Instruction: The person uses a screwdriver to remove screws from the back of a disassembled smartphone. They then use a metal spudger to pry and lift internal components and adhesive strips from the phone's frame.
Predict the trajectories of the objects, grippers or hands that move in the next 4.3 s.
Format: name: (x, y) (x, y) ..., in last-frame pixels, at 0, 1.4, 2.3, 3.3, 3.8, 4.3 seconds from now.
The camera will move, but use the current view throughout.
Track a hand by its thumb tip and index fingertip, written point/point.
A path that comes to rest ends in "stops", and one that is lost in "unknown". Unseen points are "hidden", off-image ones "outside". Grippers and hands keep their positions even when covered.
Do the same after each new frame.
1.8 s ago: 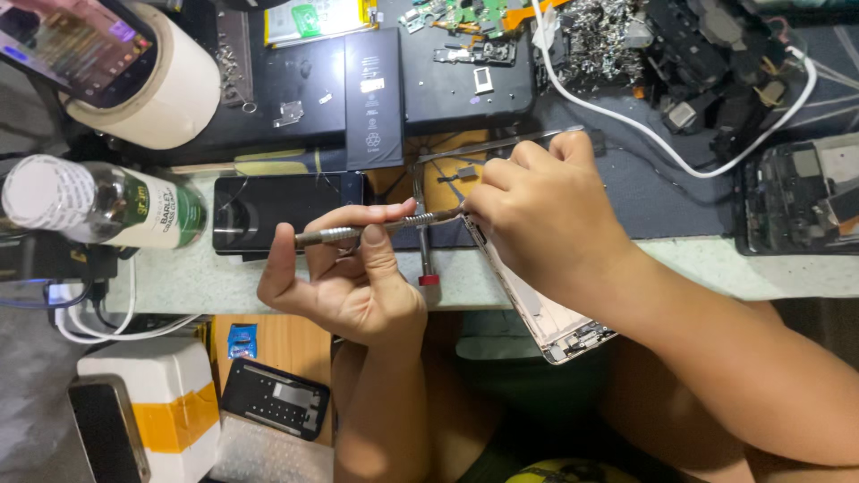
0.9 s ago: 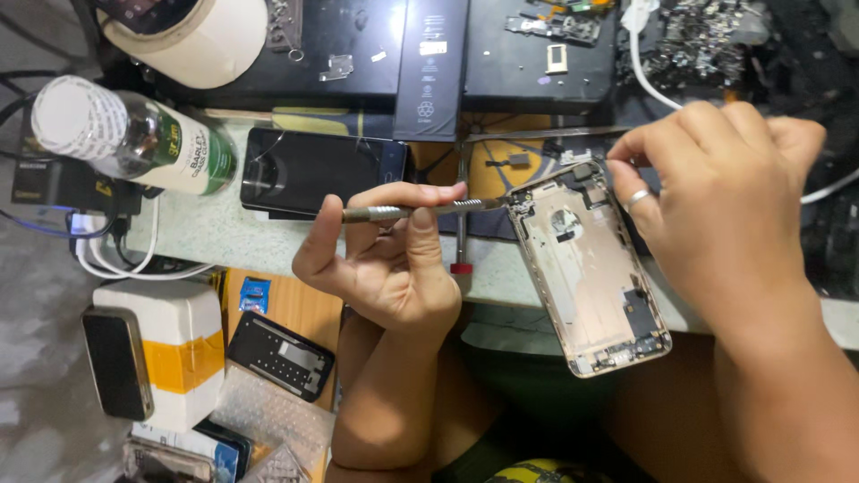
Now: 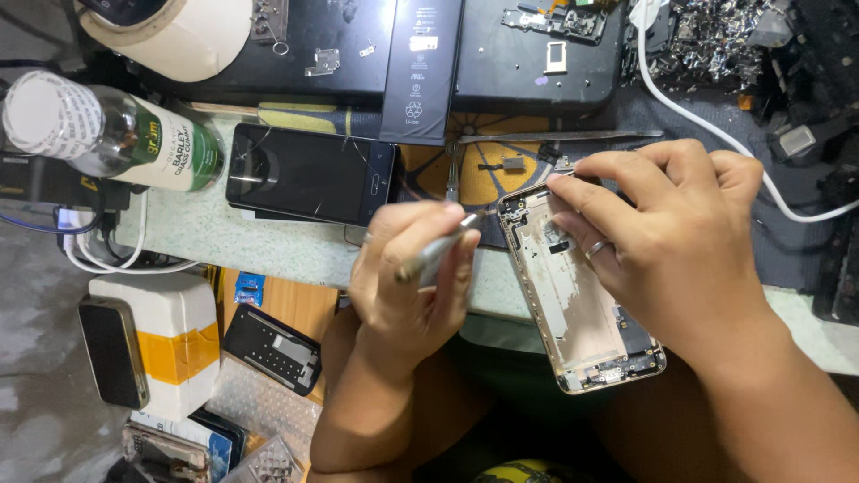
gold smartphone back frame: (581, 284) (562, 293) stops
metal spudger with blade tip: (443, 247) (510, 325) (507, 318) (516, 320) stops
left hand: (474, 222)/(446, 206) (519, 299)/(518, 273) (522, 298)/(521, 269) (528, 291)/(524, 270) (537, 294)/(530, 277) (531, 288)/(527, 267)
right hand: (556, 214)/(558, 181) (561, 250)/(544, 226) stops

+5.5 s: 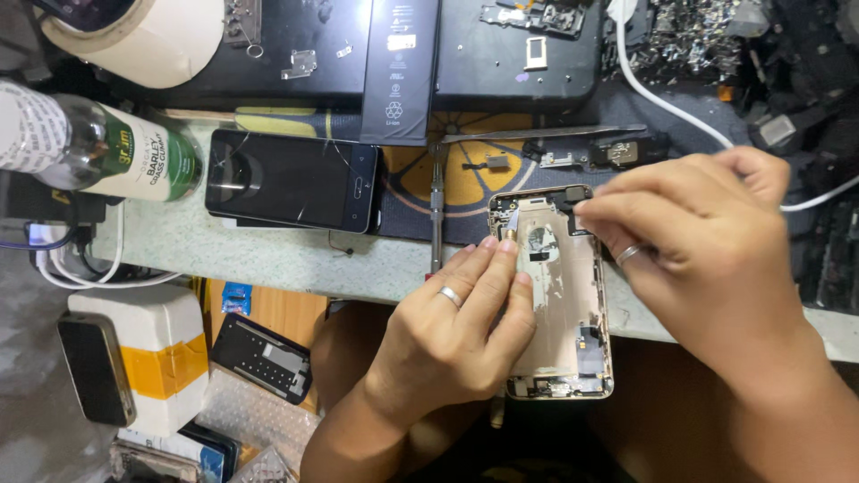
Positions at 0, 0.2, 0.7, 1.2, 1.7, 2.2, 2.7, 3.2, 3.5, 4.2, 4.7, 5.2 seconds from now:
gold smartphone back frame: (552, 291) (549, 292) (551, 293) (553, 296) (577, 300) (571, 299) (560, 291) (586, 310) (601, 318) (617, 321) (594, 338) (588, 386)
metal spudger with blade tip: (506, 319) (505, 319) (506, 314) (508, 313) (513, 319) (510, 316) (503, 306) (495, 316) (495, 306) (494, 283) (484, 331) (565, 220)
left hand: (519, 293)/(517, 272) (518, 295)/(517, 278) (520, 291)/(515, 273) (519, 290)/(517, 272) (526, 288)/(532, 264) (520, 288)/(519, 271) (513, 287)/(512, 266) (509, 291)/(522, 264) (512, 283)/(512, 261) (525, 260)/(503, 260) (486, 261)/(512, 249) (541, 236)/(569, 195)
right hand: (589, 227)/(593, 211) (588, 225)/(594, 203) (587, 226)/(590, 208) (542, 227)/(537, 212) (554, 211)/(544, 193) (547, 211)/(540, 196) (582, 402)/(556, 303) (607, 377)/(576, 331) (600, 385)/(580, 339) (603, 382)/(589, 336) (610, 400)/(576, 362) (598, 425)/(569, 407)

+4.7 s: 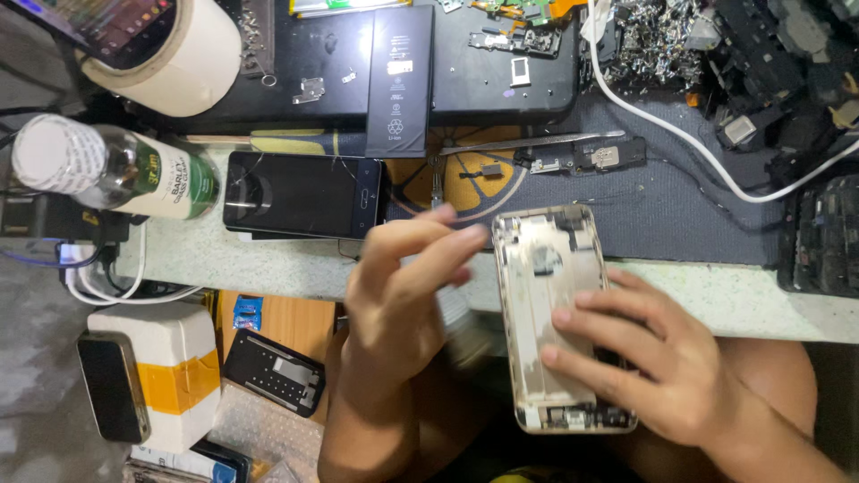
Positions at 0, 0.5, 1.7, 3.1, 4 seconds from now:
gold smartphone back frame: (562, 319) (562, 366) (582, 358) stops
metal spudger with blade tip: (456, 309) (529, 217) (541, 225) stops
red-capped screwdriver: (438, 199) hidden (394, 245) (439, 220) (407, 254)
metal tweezers: (532, 142) (532, 142) (505, 162) (514, 176) (504, 186)
left hand: (458, 252)/(473, 234) (509, 232)/(530, 194) (399, 242)/(384, 239) (448, 211)/(435, 204) (432, 228)/(427, 220)
right hand: (585, 380)/(549, 344) (578, 406)/(548, 388) (581, 366)/(579, 343) stops

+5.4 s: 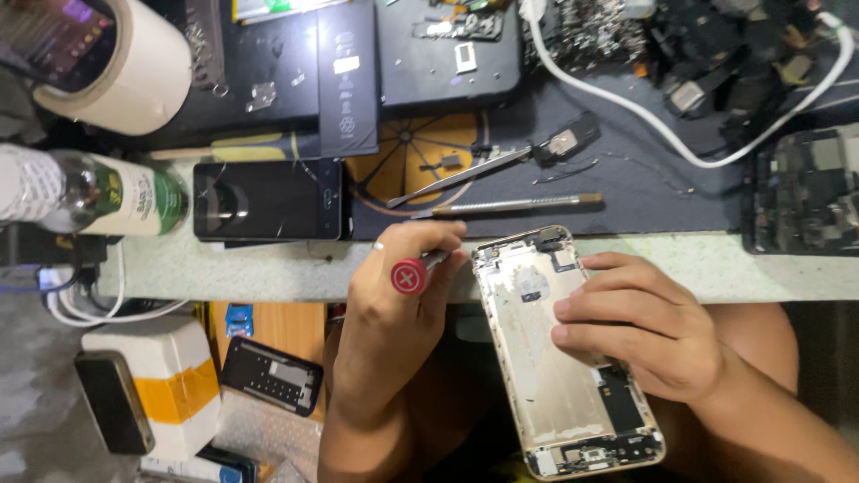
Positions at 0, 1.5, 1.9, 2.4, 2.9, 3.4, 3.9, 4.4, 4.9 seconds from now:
gold smartphone back frame: (564, 352) (561, 355) (557, 352) (553, 360) (551, 365) (549, 366) stops
red-capped screwdriver: (429, 263) (457, 270) (444, 296) (438, 323) (449, 314) (454, 313) (474, 323) (478, 318) (486, 324)
left hand: (462, 251)/(449, 243) (427, 269)/(430, 252) (461, 297)/(442, 280) (475, 325)/(420, 350) (461, 330)/(427, 343) (457, 334)/(436, 334) (486, 370)/(480, 362) (468, 363)/(469, 364) (487, 374)/(482, 359)
right hand: (568, 350)/(560, 321) (542, 335)/(551, 314) (542, 332)/(551, 312) (539, 333)/(543, 308) (540, 340)/(538, 314) (540, 342)/(537, 316) (541, 341)/(538, 314) stops

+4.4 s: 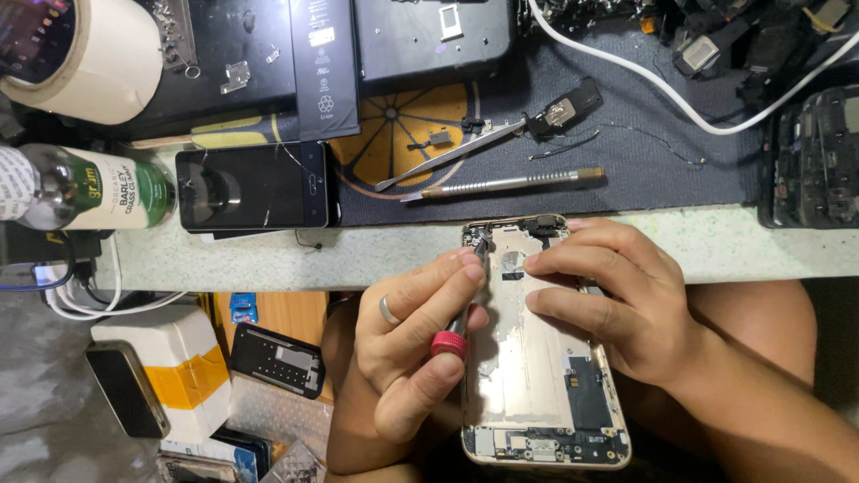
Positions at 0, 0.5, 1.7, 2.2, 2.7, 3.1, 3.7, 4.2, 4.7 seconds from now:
red-capped screwdriver: (463, 303) (471, 310) (475, 295) (477, 293) (482, 287) (478, 290) stops
left hand: (456, 350)/(451, 355) (474, 362)/(465, 350) (471, 334)/(470, 327) (481, 333)/(473, 328) (501, 333)/(483, 340) (472, 340)/(420, 288) (474, 342)/(436, 301) (463, 328)/(447, 321) (479, 316)/(462, 325)

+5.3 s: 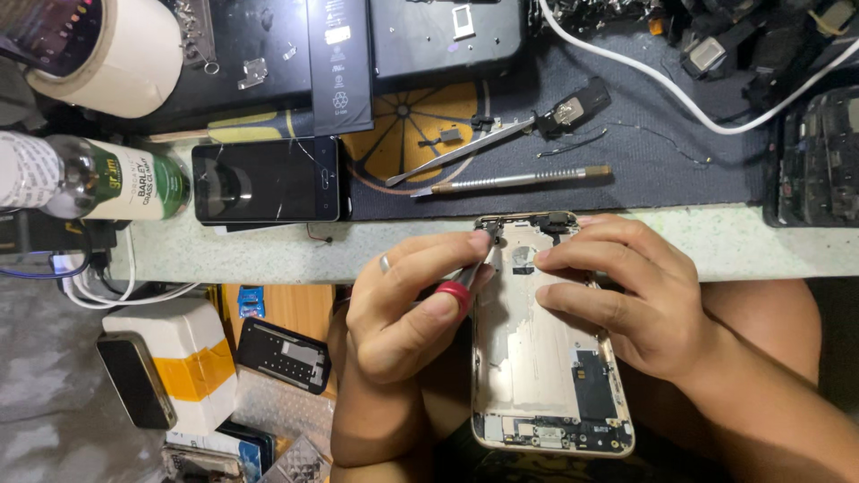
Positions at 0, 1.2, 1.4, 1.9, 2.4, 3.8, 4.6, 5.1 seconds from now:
gold smartphone back frame: (549, 333) (523, 284) (509, 230) (497, 221) (497, 221) (537, 296) (590, 324) (592, 325)
red-capped screwdriver: (468, 272) (400, 290) (398, 295) (428, 293) (445, 294) (400, 299) (474, 252) (470, 241)
left hand: (485, 284)/(456, 292) (421, 285)/(303, 334) (420, 291)/(301, 337) (455, 297)/(339, 324) (462, 297)/(353, 317) (425, 302)/(323, 341) (480, 258)/(436, 263) (474, 245)/(425, 239)
right hand: (551, 310)/(543, 287) (555, 288)/(532, 265) (526, 269)/(512, 228) (536, 254)/(549, 206) (546, 247)/(560, 235) (563, 334)/(555, 326) (617, 370)/(619, 347) (611, 376)/(621, 350)

